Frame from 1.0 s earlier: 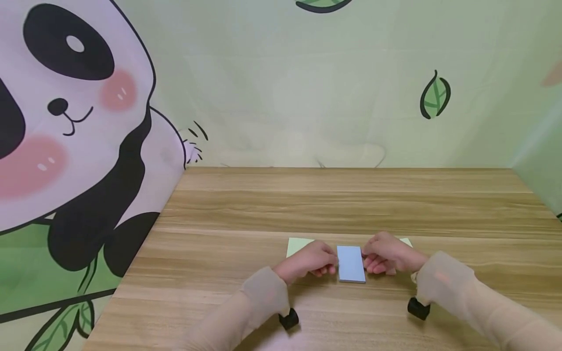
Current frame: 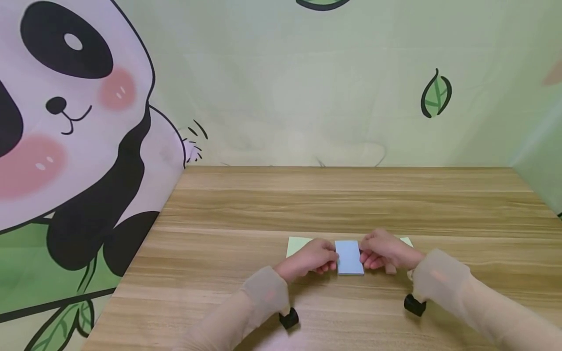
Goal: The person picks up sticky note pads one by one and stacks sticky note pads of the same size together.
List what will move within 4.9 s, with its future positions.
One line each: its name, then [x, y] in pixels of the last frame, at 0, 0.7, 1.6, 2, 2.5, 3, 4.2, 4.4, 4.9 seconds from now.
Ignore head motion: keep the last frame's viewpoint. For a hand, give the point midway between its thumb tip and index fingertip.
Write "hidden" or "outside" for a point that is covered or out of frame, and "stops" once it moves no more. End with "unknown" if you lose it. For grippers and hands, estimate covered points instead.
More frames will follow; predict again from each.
narrow pink sticky note pad: [390, 267] [390, 267] [390, 267] [390, 267] [390, 267] [387, 256] [379, 245] stops
left hand: [329, 253] [327, 253] [340, 253] [356, 254] [371, 258] [377, 264] [374, 264] [380, 266] [390, 262]
right hand: [351, 245] [349, 247] [364, 247] [376, 242] [379, 241] [376, 244] [395, 238] stops

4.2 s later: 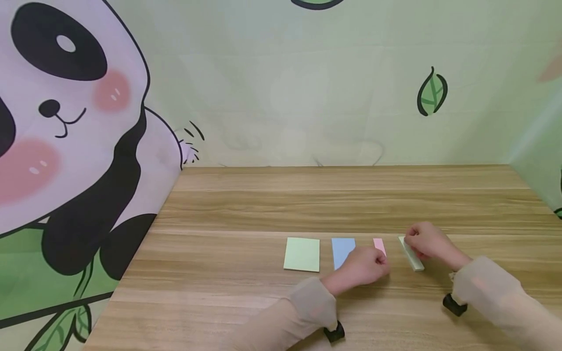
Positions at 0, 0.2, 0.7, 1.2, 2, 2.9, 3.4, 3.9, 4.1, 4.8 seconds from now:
narrow pale green sticky note pad: [411, 253] [411, 253] [411, 253] [407, 252] [406, 255] [406, 256] [406, 259] [406, 260] [405, 259] [392, 252]
left hand: [373, 263] [379, 264] [388, 260] [390, 263] [390, 266] [388, 261] [385, 258] [374, 264] [370, 265] [356, 257]
right hand: [393, 236] [396, 235] [397, 238] [397, 241] [396, 245] [394, 243] [393, 243] [392, 248] [392, 248] [380, 241]

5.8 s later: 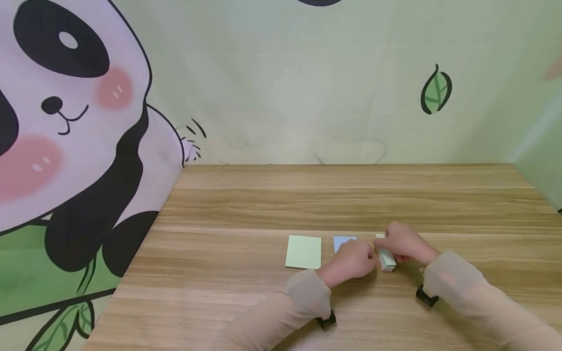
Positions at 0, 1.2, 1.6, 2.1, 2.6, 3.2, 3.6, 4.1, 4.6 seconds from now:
left hand: [358, 256] [362, 250] [365, 249] [365, 250] [365, 250] [367, 257] [368, 262] stops
right hand: [371, 240] [377, 239] [375, 240] [375, 237] [378, 242] [377, 247] [377, 252] [377, 255] [381, 243]

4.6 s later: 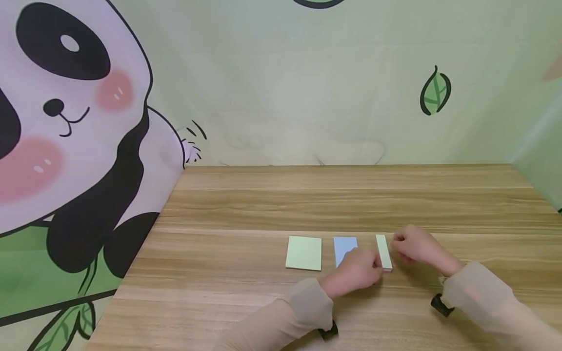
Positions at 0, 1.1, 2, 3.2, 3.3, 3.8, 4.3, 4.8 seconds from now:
left hand: [370, 265] [372, 263] [375, 261] [364, 253] [362, 249] [365, 244] stops
right hand: [381, 244] [363, 228] [362, 231] [378, 224] [379, 225] [376, 232] stops

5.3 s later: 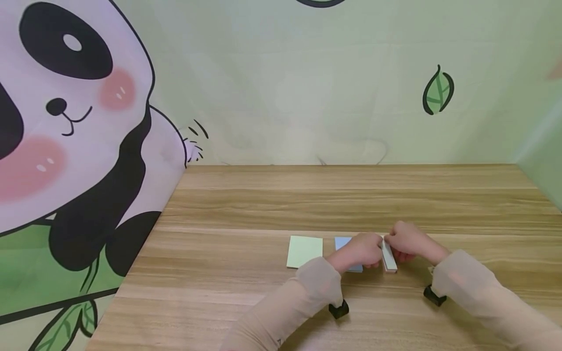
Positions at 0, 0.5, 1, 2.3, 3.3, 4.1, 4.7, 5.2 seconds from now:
left hand: [368, 250] [368, 256] [368, 258] [369, 270] [378, 283] [381, 283] [366, 269] [368, 272]
right hand: [378, 239] [379, 247] [380, 251] [380, 262] [364, 230] [363, 232] [386, 248] [385, 259]

